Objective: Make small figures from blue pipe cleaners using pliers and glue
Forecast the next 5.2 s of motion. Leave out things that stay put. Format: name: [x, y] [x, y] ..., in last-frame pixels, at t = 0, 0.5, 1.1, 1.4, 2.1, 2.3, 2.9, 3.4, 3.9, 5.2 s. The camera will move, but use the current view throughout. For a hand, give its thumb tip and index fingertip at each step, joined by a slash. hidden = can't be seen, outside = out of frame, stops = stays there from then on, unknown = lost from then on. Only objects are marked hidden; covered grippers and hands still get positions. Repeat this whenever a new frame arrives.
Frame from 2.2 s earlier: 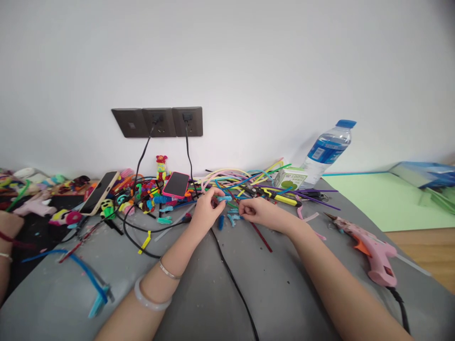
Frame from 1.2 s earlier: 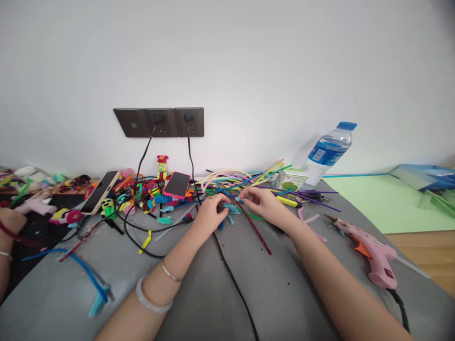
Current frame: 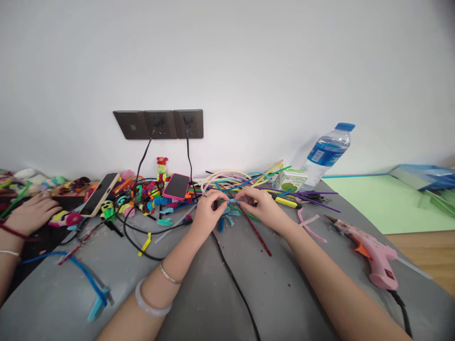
short light blue pipe cleaner piece: [232, 201] [233, 202] [233, 201] [232, 200] [232, 199] [232, 200] [235, 200] [231, 201] [232, 199] [229, 209]
left hand: [226, 202]/[229, 202] [227, 202]/[230, 202] [227, 202]/[229, 203] [226, 200]/[228, 202] [225, 200]/[226, 200] [226, 201]/[228, 199] [228, 202]/[232, 200] [225, 200]/[227, 201] [228, 201]/[229, 202] [216, 205]/[223, 203]
right hand: [240, 203]/[237, 203] [238, 203]/[237, 203] [237, 200]/[236, 201] [237, 198]/[234, 200] [236, 198]/[238, 201] [234, 202]/[237, 207] [238, 197]/[245, 212] [234, 203]/[234, 203] [233, 201]/[234, 202] [241, 194]/[240, 194]

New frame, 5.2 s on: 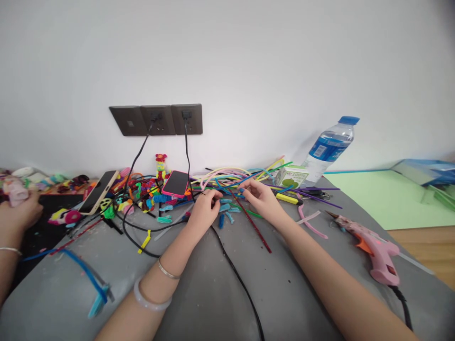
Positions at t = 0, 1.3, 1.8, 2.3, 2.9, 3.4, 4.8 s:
pink hot glue gun: [374, 243] [374, 243] [374, 243] [374, 247] [351, 168] [272, 165] [260, 182]
light blue pipe cleaner figure: [225, 201] [230, 197] [235, 196] [231, 191] stops
left hand: [216, 202]/[223, 199] [229, 202]/[230, 197] [229, 200]/[234, 192] [228, 196]/[227, 192] [225, 194]/[224, 187] stops

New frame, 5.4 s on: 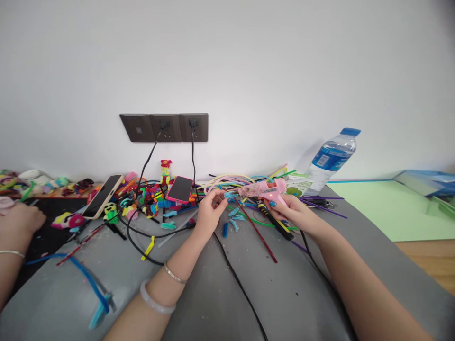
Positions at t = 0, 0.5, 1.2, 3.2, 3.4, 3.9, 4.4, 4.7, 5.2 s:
pink hot glue gun: [269, 190] [271, 190] [273, 189] hidden [394, 261] stops
light blue pipe cleaner figure: [230, 196] [229, 195] [230, 195] [225, 190] [225, 188] [224, 189] [233, 196] [236, 200] [236, 202]
short light blue pipe cleaner piece: [234, 212] [234, 212] [234, 212] [234, 212] [234, 212] [234, 213] [248, 191] [244, 195] [240, 198]
left hand: [227, 200]/[227, 195] [226, 200]/[226, 195] [226, 199]/[226, 196] [221, 194]/[220, 190] [222, 194]/[221, 191] [221, 193]/[220, 189] [227, 200]/[229, 195] [229, 204]/[233, 198] [233, 203]/[235, 199]

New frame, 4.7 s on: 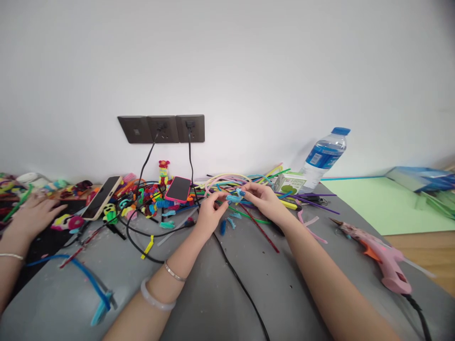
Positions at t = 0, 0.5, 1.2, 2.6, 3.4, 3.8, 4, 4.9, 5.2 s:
right hand: [240, 192]/[241, 195] [236, 196]/[237, 199] [234, 197]/[236, 201] stops

